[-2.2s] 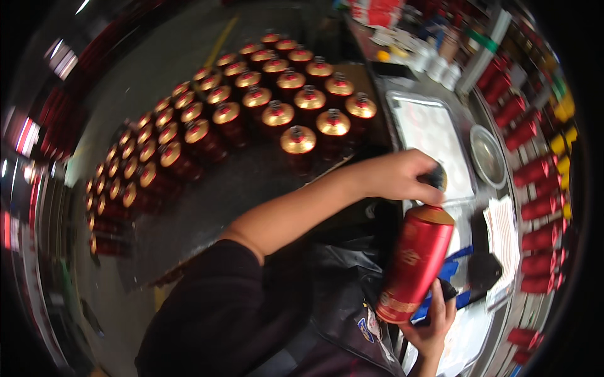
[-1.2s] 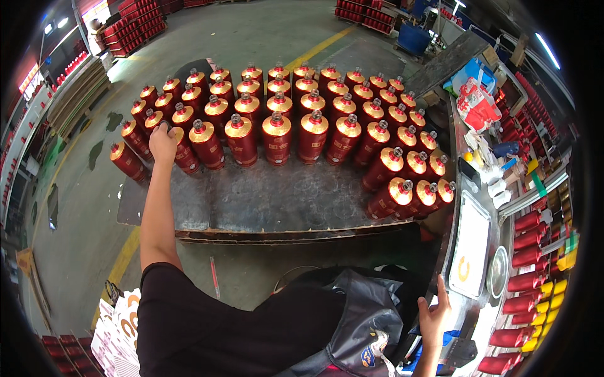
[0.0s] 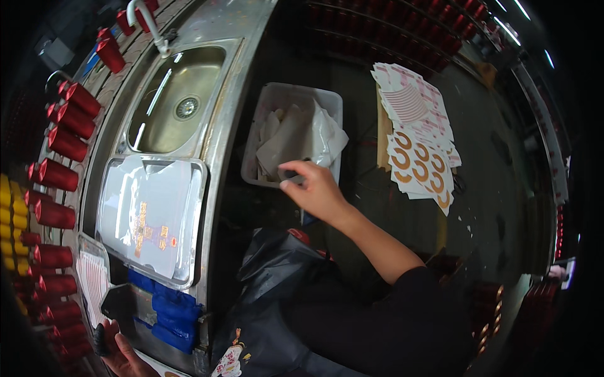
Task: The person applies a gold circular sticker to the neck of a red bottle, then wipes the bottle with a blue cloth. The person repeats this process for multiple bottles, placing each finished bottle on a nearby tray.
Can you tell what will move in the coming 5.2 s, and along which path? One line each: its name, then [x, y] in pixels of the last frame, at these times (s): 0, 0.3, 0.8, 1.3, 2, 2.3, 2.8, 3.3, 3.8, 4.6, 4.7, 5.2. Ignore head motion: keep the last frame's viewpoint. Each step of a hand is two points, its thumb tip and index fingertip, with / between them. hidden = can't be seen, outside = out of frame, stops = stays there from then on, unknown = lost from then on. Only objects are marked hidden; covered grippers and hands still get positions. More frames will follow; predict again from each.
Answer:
striped decal sheets: [408, 104] [408, 104] [408, 104] [405, 101] [412, 98] [431, 121] [422, 92] [402, 96] [401, 96] [399, 96] [399, 96] [418, 104]
small blue squeegee: [307, 216] [384, 190] [401, 144] [406, 134] [414, 124] [435, 153] [417, 128] [398, 124] [406, 122] [405, 124] [405, 123] [433, 133]
left hand: [116, 334]/[104, 328] [117, 305]/[105, 296] [119, 284]/[109, 280] [139, 257]/[132, 250] [139, 252]/[132, 246] [130, 259]/[125, 254] [136, 260]/[131, 252] [142, 264]/[137, 256] [146, 272]/[141, 264] [147, 270]/[142, 262] [148, 269]/[143, 261] [144, 264]/[140, 255]
right hand: [285, 184]/[283, 166] [383, 163]/[387, 158] [402, 129]/[409, 125] [404, 119]/[406, 128] [414, 111]/[415, 112] [436, 137]/[437, 139] [419, 112]/[422, 115] [402, 113]/[403, 119] [402, 114]/[404, 119] [404, 112]/[404, 117] [402, 112]/[402, 118] [429, 117]/[431, 121]

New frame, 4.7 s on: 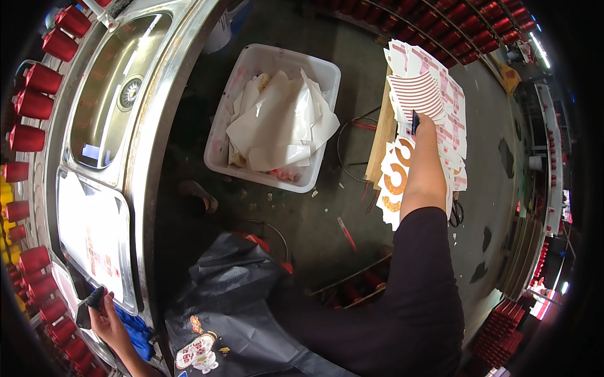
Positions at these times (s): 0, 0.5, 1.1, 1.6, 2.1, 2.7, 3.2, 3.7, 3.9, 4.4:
striped decal sheets: [416, 96] [440, 118] [439, 182] [446, 186] stops
pink label decal sheet: [455, 123] [455, 123] [455, 123] [438, 116] [433, 114] [452, 92] [292, 203] [275, 217] [270, 212] [256, 214]
pink label decal sheet: hidden hidden hidden hidden hidden hidden [450, 123] [450, 123] [435, 116] [432, 114]
small blue squeegee: [414, 123] [446, 148] [419, 209] [406, 134] [415, 132] [432, 127] [413, 135] [398, 141] [393, 143] [407, 138]
left hand: [104, 299]/[99, 289] [100, 293]/[96, 284] [98, 279]/[95, 270] [102, 287]/[98, 280] [110, 283]/[105, 276] [133, 248]/[132, 234] [255, 198]/[246, 196] [233, 233]/[236, 205] [227, 233]/[224, 201] [223, 242]/[219, 207]
right hand: [414, 109]/[412, 116] [446, 129]/[447, 133] [429, 184]/[435, 192] [405, 119]/[416, 113] [410, 118]/[412, 112] [454, 110]/[461, 102] [270, 252]/[270, 246] [338, 160]/[349, 138] [388, 124]/[406, 110] [402, 114]/[405, 111]

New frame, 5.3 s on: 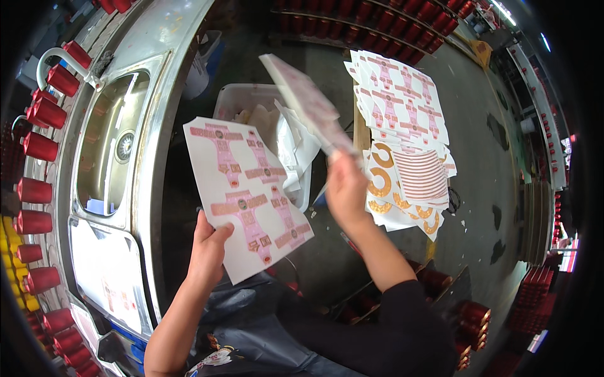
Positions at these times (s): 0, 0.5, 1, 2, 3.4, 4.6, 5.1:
pink label decal sheet: [243, 196] [297, 235] [309, 245] [283, 270] [279, 277] hidden hidden
pink label decal sheet: [307, 104] [238, 211] [258, 218] [228, 232] [210, 240] hidden hidden
pink label decal sheets: [401, 108] [401, 108] [401, 108] [401, 108] [392, 77] [95, 265] [112, 260]
small blue squeegee: [321, 196] hidden hidden [376, 135] [405, 116] hidden [257, 217]
left hand: [230, 226]/[226, 202] [220, 226]/[220, 215] [224, 244]/[217, 223] [221, 263]/[211, 243] [224, 263]/[217, 241] [140, 235]/[130, 217] [130, 244]/[128, 228]
right hand: [331, 168]/[331, 153] [248, 263]/[238, 246] [243, 265]/[239, 245] [372, 120]/[381, 115] [411, 88]/[412, 91] [160, 281]/[157, 274] [210, 193]/[210, 182]

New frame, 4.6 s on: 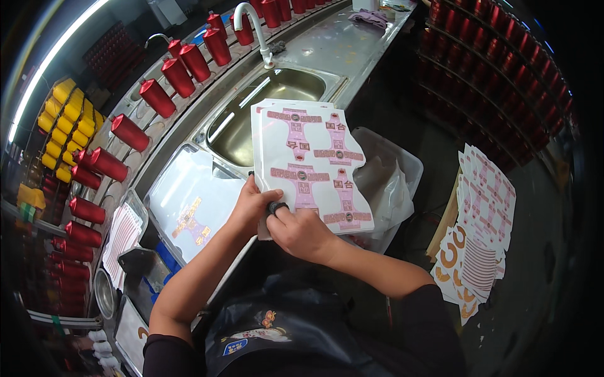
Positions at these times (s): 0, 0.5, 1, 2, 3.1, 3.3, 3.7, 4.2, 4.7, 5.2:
pink label decal sheets: [310, 168] [281, 183] [257, 162] [252, 127] [263, 122] [264, 124] [256, 123] [248, 128] stops
small blue squeegee: hidden [369, 231] [337, 200] [296, 150] [317, 127] [316, 127] [303, 136] [271, 141] [273, 145] [281, 147]
left hand: [282, 190]/[275, 173] [255, 194]/[253, 182] [227, 140]/[232, 146] [134, 285]/[133, 271] [137, 288]/[138, 276] [137, 292]/[137, 281] [135, 285]/[134, 273] [128, 275]/[130, 264] [126, 275]/[128, 265] [107, 263]/[109, 259]
right hand: [273, 234]/[278, 226] [348, 195]/[342, 190] [313, 177]/[305, 163] [272, 142]/[294, 119] [298, 130]/[302, 102] [301, 128]/[302, 103] [287, 127]/[300, 116] [251, 139]/[257, 116] [252, 148]/[253, 125] [264, 150]/[258, 127]

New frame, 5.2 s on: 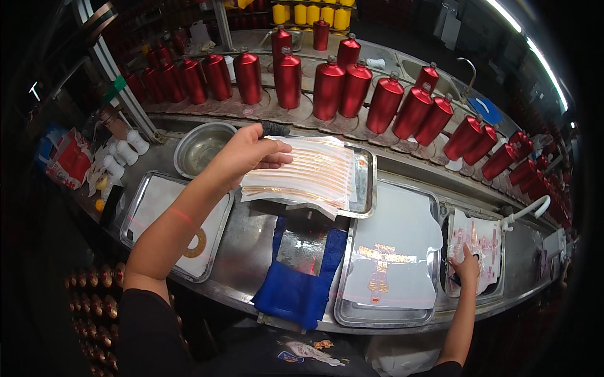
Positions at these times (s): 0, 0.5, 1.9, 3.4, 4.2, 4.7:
pink label decal sheets: [475, 251] [468, 247] [422, 220] stops
red bottle: [248, 78] [275, 79] [207, 197] [191, 194] stops
gold C-shaped sticker: [195, 244] [195, 244] [195, 244] [141, 187] [240, 268] [278, 232]
small blue squeegee: [456, 279] [443, 303] hidden hidden [243, 298] [278, 232]
left hand: [279, 141]/[279, 136] [287, 64]/[262, 51] [262, 229]/[218, 184] [129, 183]/[124, 180] [164, 220]/[158, 189] [192, 207]/[182, 189]
right hand: [449, 265]/[465, 246] [453, 274]/[465, 264] [225, 242]/[253, 191] [252, 264]/[279, 221] [231, 244]/[237, 227] [268, 184]/[268, 163]

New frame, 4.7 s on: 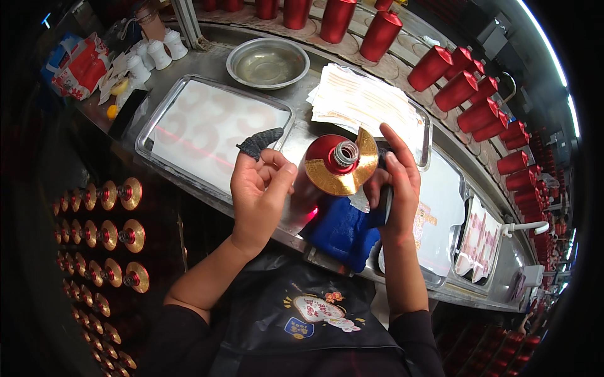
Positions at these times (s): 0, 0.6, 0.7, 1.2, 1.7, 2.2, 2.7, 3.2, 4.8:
red bottle: [327, 172] [325, 170] [326, 171] [329, 173] [331, 171] [331, 172] [331, 175] [328, 175] [338, 180]
gold C-shaped sticker: [345, 179] [340, 185] [339, 186] [338, 187] [335, 186] [335, 186] [335, 189] [340, 185] [319, 177]
small blue squeegee: [379, 209] hidden hidden hidden hidden hidden hidden hidden [355, 216]
left hand: [296, 166]/[279, 137] [313, 181]/[305, 146] [315, 184]/[300, 157] [318, 188]/[306, 144] [319, 188]/[305, 137] [327, 189]/[310, 143] [319, 180]/[309, 146] [323, 218]/[308, 160] [316, 215]/[316, 137]
right hand: [384, 161]/[381, 130] [351, 190]/[380, 145] [346, 191]/[380, 144] [350, 188]/[374, 144] [350, 183]/[372, 139] [345, 184]/[373, 140] [339, 192]/[374, 141] [343, 190]/[377, 139] [346, 171]/[365, 123]

